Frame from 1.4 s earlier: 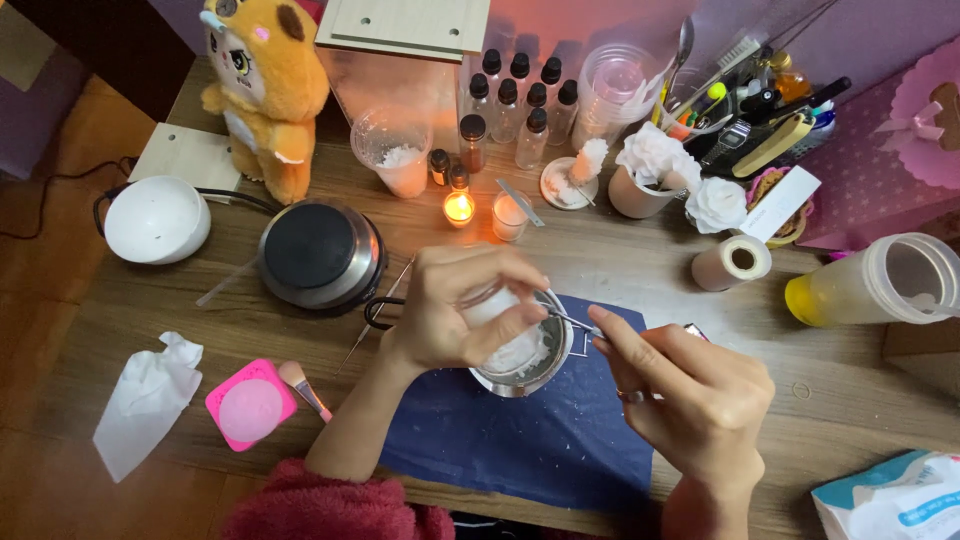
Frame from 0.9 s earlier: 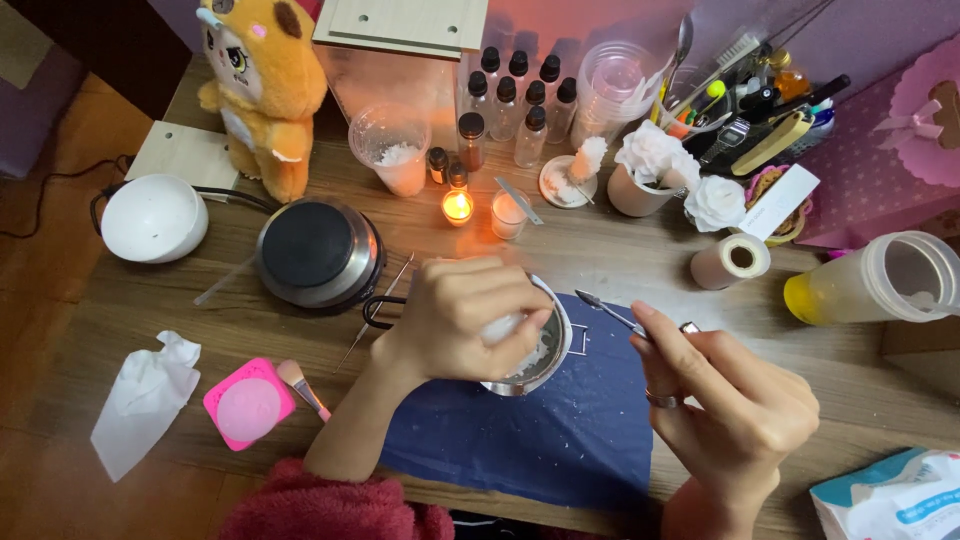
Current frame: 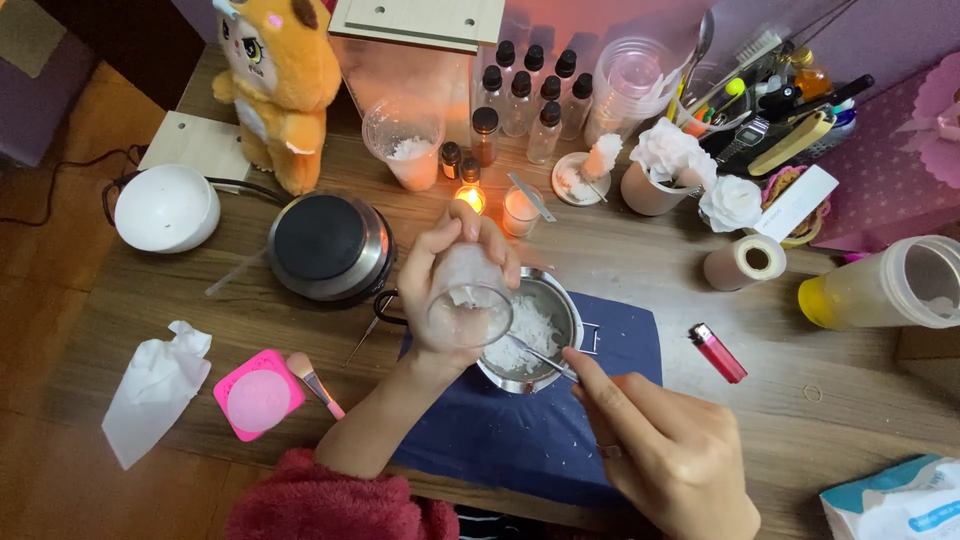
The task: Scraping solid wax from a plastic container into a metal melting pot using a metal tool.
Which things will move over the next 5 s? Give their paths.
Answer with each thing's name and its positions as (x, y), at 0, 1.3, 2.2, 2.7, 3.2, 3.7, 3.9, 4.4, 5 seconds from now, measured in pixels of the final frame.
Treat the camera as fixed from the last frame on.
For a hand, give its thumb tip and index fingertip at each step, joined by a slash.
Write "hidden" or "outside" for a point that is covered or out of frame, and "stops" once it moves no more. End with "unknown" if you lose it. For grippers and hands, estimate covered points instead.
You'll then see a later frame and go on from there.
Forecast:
clear cup of solid white wax: (468, 297) (475, 367) (491, 405) (494, 391) (501, 299) (471, 303) (478, 308) (481, 316) (487, 325)
thin metal scraping tool: (540, 355) (516, 403) (526, 435) (512, 413) (520, 341) (495, 354) (506, 358) stops
left hand: (455, 226)/(471, 244) (439, 330)/(481, 332) (459, 363)/(500, 370) (455, 360)/(500, 353) (458, 235)/(511, 229) (443, 223)/(467, 246) (460, 230)/(476, 252) (460, 243)/(478, 272) (473, 268)/(487, 285)
right hand: (590, 386)/(572, 352) (556, 425)/(531, 388) (558, 446)/(530, 401) (520, 424)/(508, 395) (543, 358)/(523, 331) (520, 377)/(509, 347) (533, 384)/(519, 351) (538, 388)/(516, 353) (529, 386)/(514, 353)

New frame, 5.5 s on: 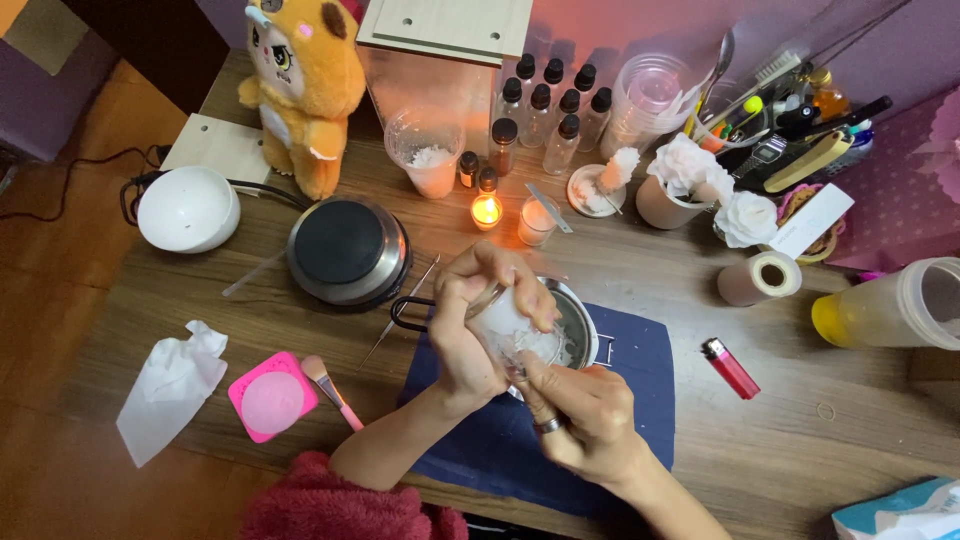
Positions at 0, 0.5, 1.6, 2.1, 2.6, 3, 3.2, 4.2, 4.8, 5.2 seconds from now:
clear cup of solid white wax: (510, 330) (507, 324) (516, 314) (530, 319) (530, 319) (527, 322) (529, 326) (531, 337) (523, 334) (499, 324)
thin metal scraping tool: (514, 366) (509, 357) (597, 303) (601, 313) (600, 308) (602, 319) (618, 318) (608, 350) (597, 347) (599, 336)
left hand: (489, 281)/(505, 291) (473, 273)/(489, 279) (560, 284)/(579, 279) (595, 304)/(608, 294) (592, 297)/(606, 291) (585, 297)/(607, 298) (587, 303)/(607, 302) (595, 335)/(615, 330) (593, 332)/(603, 333) (563, 310)/(572, 313)
right hand: (526, 380)/(513, 360) (514, 376)/(508, 351) (620, 332)/(611, 305) (624, 331)/(614, 302) (629, 328)/(618, 302) (628, 332)/(614, 309) (634, 338)/(622, 309) (621, 370)/(604, 341) (614, 370)/(597, 336) (632, 376)/(610, 341)

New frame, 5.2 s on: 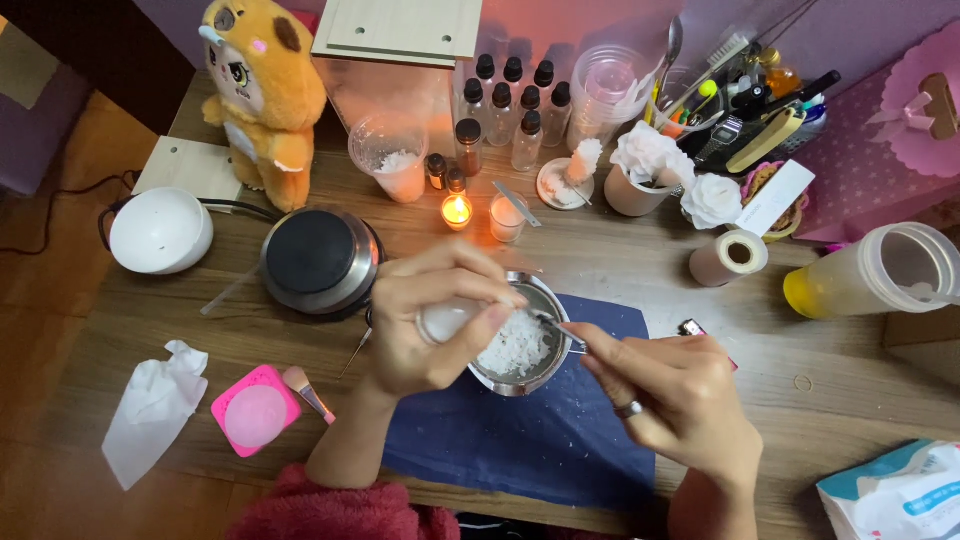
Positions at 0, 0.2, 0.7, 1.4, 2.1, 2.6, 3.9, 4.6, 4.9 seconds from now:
clear cup of solid white wax: (451, 321) (464, 322) (492, 332) (481, 320) (483, 311) (468, 305) (462, 337) (468, 341) (472, 332)
thin metal scraping tool: (558, 327) (578, 328) (572, 329) (569, 328) (604, 311) (501, 348) (496, 380) (490, 376) hidden
left hand: (512, 303)/(522, 305) (517, 305)/(516, 319) (529, 320)/(531, 327) (539, 296)/(537, 311) (509, 302)/(530, 310) (451, 243)/(462, 238) (434, 258)/(449, 303) (437, 269)/(452, 307) (435, 272)/(455, 299)
right hand: (593, 363)/(568, 331) (607, 357)/(583, 327) (603, 360)/(576, 327) (592, 348)/(571, 321) (633, 338)/(612, 315) (543, 383)/(517, 345) (541, 401)/(500, 365) (532, 399)/(495, 365) (536, 400)/(489, 358)

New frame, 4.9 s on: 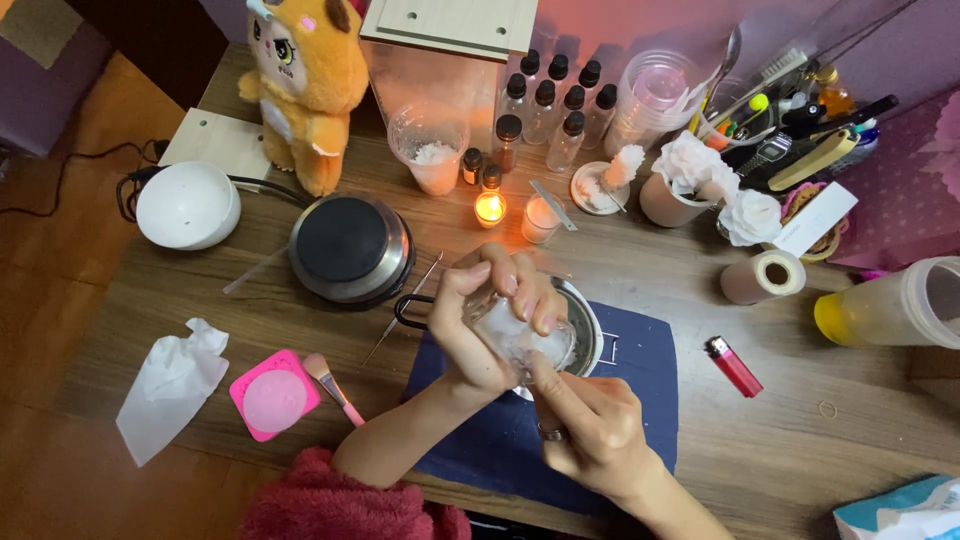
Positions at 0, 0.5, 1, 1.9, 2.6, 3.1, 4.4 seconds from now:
clear cup of solid white wax: (519, 333) (515, 338) (452, 289) (548, 300) (552, 327) (538, 310) (500, 304)
thin metal scraping tool: hidden hidden hidden (605, 298) (634, 303) (607, 300) (519, 360)
left hand: (484, 268)/(504, 298) (477, 277)/(493, 308) (417, 235)/(435, 251) (606, 273)/(614, 271) (582, 339)/(588, 329) (605, 294)/(606, 312) (486, 223)/(494, 246)
right hand: (570, 405)/(528, 359) (550, 392)/(521, 359) (568, 366)/(549, 340) (631, 307)/(612, 285) (655, 323)/(642, 303) (655, 312)/(625, 301) (557, 401)/(537, 357)

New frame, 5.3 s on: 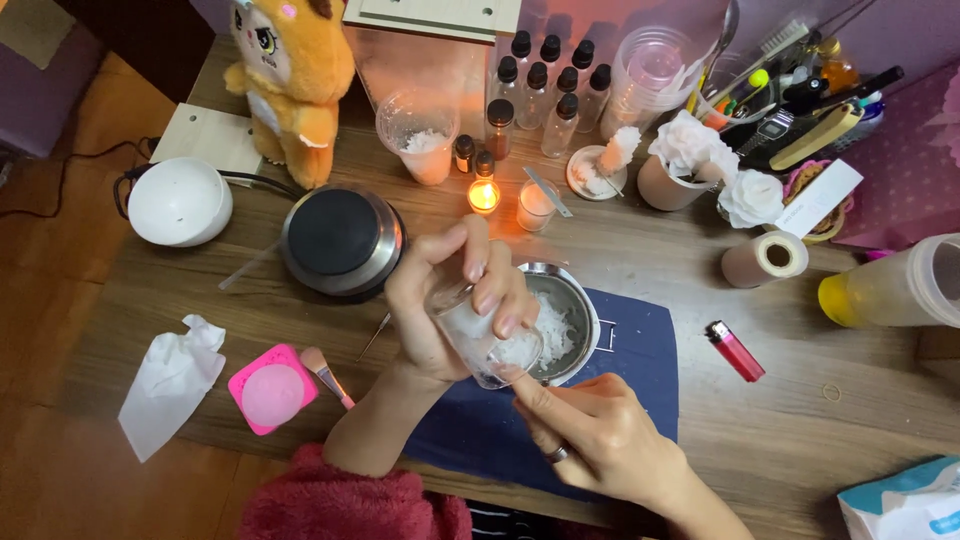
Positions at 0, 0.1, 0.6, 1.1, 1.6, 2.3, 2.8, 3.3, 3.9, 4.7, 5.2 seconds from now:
clear cup of solid white wax: (485, 333) (485, 333) (493, 349) (496, 339) (485, 337) (495, 345) (510, 344) (512, 339) (506, 327) (542, 317) (537, 321)
thin metal scraping tool: (499, 376) (499, 377) (509, 391) (505, 380) (496, 379) (504, 386) (510, 385) (509, 377) (552, 356) (615, 325) (642, 327)
left hand: (464, 233)/(469, 281) (464, 229)/(469, 278) (482, 256)/(491, 303) (465, 246)/(480, 292) (457, 246)/(474, 295) (473, 251)/(487, 302) (492, 256)/(506, 306) (497, 270)/(507, 303) (469, 260)/(481, 287) (601, 303)/(608, 305) (603, 325)/(616, 315)
right hand: (546, 411)/(505, 369) (549, 413)/(505, 370) (531, 409)/(508, 380) (531, 397)/(509, 364) (527, 407)/(503, 372) (532, 413)/(507, 379) (527, 400)/(515, 371) (520, 391)/(508, 379) (514, 373)/(510, 400) (627, 328)/(622, 353) (655, 349)/(649, 352)

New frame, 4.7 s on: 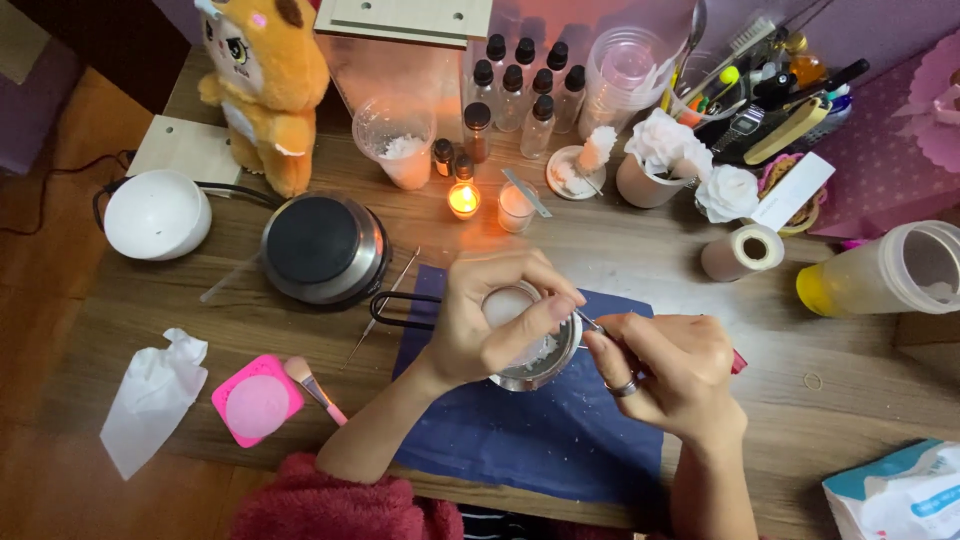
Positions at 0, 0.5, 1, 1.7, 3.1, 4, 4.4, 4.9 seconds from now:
clear cup of solid white wax: (514, 315) (511, 319) (456, 298) (471, 316) (481, 332) (444, 304) (492, 304) (508, 316)
thin metal scraping tool: (590, 321) (616, 322) (519, 345) (506, 365) (498, 372) (483, 334) (572, 296) (604, 287)
left hand: (571, 299)/(579, 301) (575, 320)/(587, 311) (416, 219)/(436, 250) (439, 234)/(460, 273) (440, 255)/(469, 305) (384, 230)/(407, 262) (541, 292)/(546, 279) (564, 296)/(572, 308)
right hand: (601, 323)/(598, 348) (628, 342)/(624, 346) (561, 376)/(541, 351) (548, 383)/(508, 352) (522, 388)/(500, 357) (513, 362)/(499, 334) (597, 318)/(586, 295) (624, 316)/(616, 293)

